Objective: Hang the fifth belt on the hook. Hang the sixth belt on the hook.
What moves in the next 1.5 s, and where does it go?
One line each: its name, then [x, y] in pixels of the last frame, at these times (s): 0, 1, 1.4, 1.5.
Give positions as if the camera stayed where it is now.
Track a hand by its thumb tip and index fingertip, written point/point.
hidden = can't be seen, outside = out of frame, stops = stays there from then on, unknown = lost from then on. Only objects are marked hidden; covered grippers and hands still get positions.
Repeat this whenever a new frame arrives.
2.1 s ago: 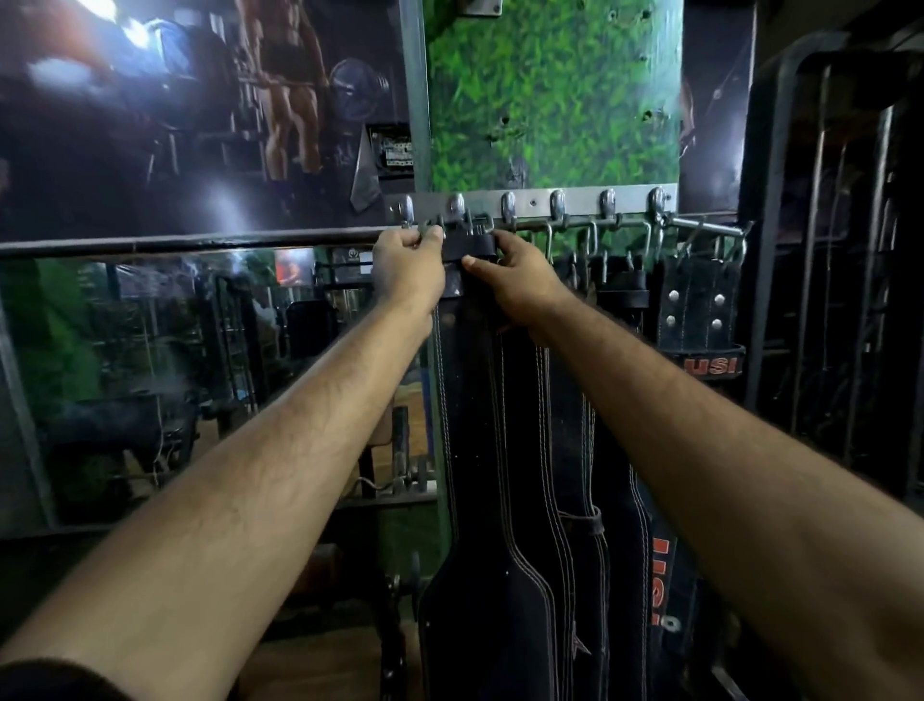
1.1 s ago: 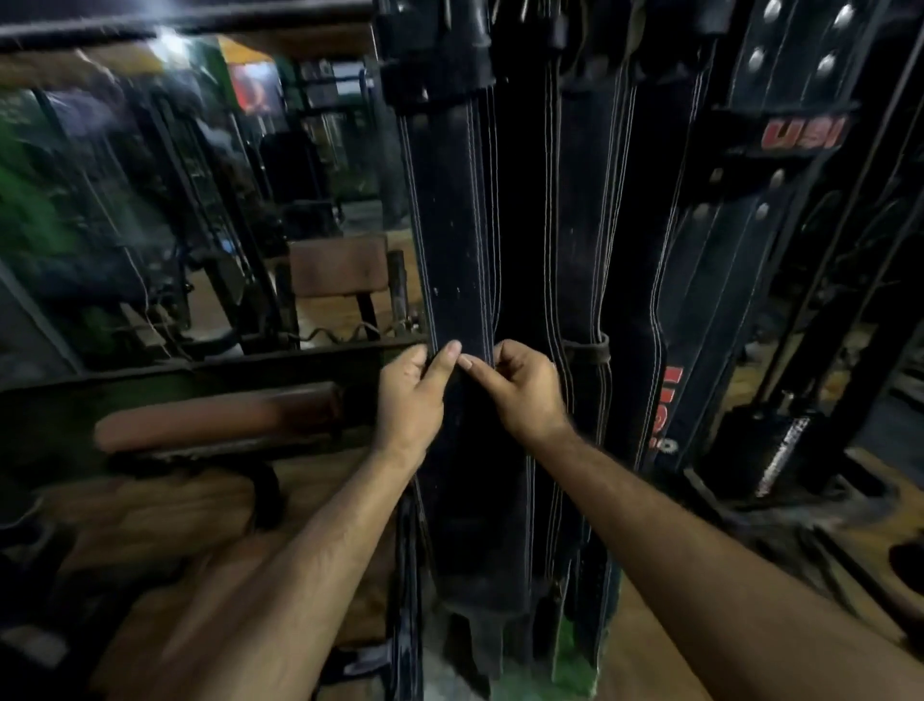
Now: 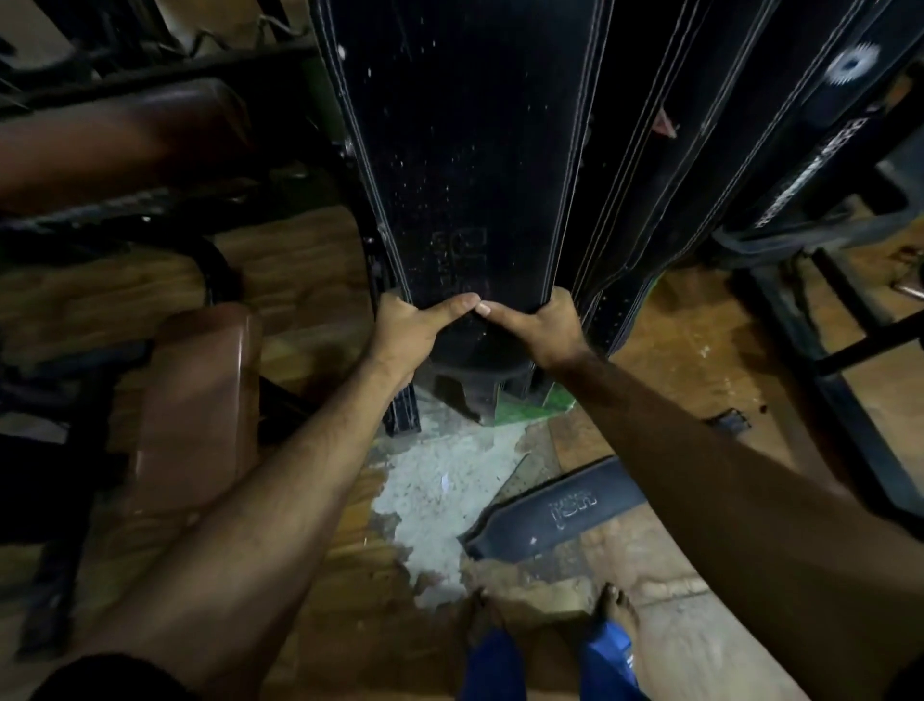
left hand: [471, 304]/[458, 281] [553, 462]/[546, 467] [623, 498]/[625, 505] [616, 501]/[614, 504]
right hand: [483, 312]/[494, 289] [587, 461]/[566, 465] [639, 500]/[636, 506] [632, 499]/[625, 505]

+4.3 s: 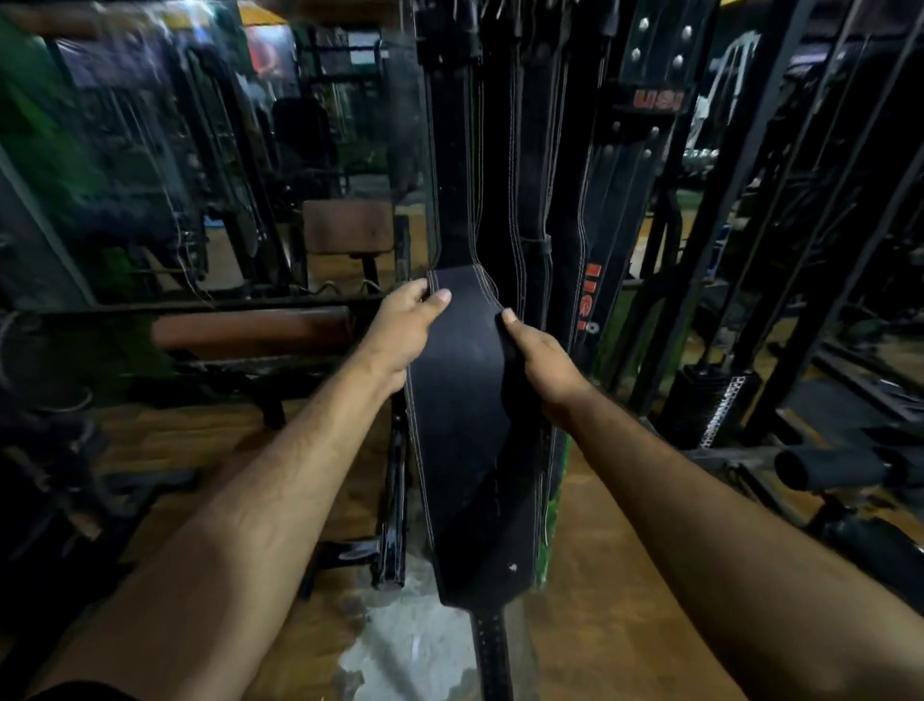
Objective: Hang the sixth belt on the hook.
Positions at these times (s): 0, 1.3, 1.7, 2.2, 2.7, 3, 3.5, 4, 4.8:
black weightlifting belt with embossed USI logo: [471, 441] [488, 412] [495, 387] [472, 362] [456, 370] [474, 368] [465, 387] [440, 394] [443, 412]
left hand: [455, 289]/[455, 289] [418, 202]/[428, 220] [451, 99]/[453, 133] [492, 202]/[472, 233] [466, 199]/[459, 214] [484, 265]/[462, 287] [429, 118]/[448, 125] [429, 122]/[442, 146] [411, 133]/[424, 154]
right hand: [506, 313]/[477, 334] [447, 210]/[453, 216] [475, 84]/[463, 103] [512, 29]/[504, 46] [480, 49]/[472, 76] [492, 78]/[485, 98] [443, 111]/[449, 157] [426, 308]/[441, 315] [436, 257]/[451, 288]

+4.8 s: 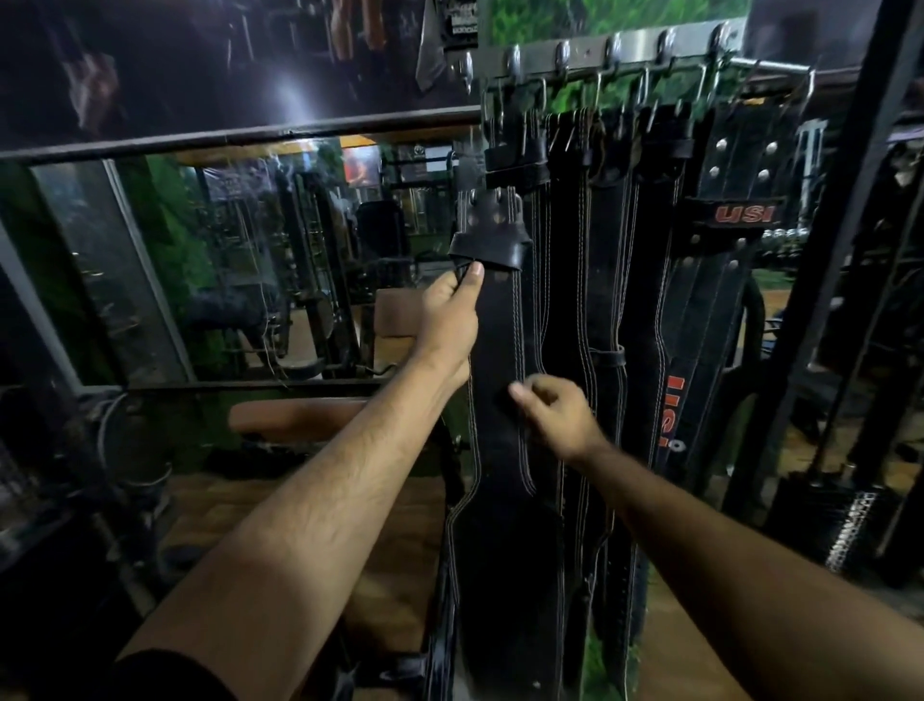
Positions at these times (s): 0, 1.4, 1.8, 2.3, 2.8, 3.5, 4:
black weightlifting belt with embossed USI logo: [507, 571] [534, 531] [454, 479] [430, 410] [479, 403] [470, 426] [474, 452]
left hand: [480, 264]/[492, 280] [481, 217]/[498, 219] [457, 181]/[477, 186] [432, 84]/[440, 110] [446, 112]/[453, 121] [473, 288]/[454, 310] [463, 429]/[461, 414]
right hand: [502, 385]/[518, 414] [505, 215]/[533, 233] [476, 184]/[490, 200] [451, 103]/[482, 149] [463, 111]/[484, 137] [475, 294]/[496, 322] [480, 447]/[496, 435]

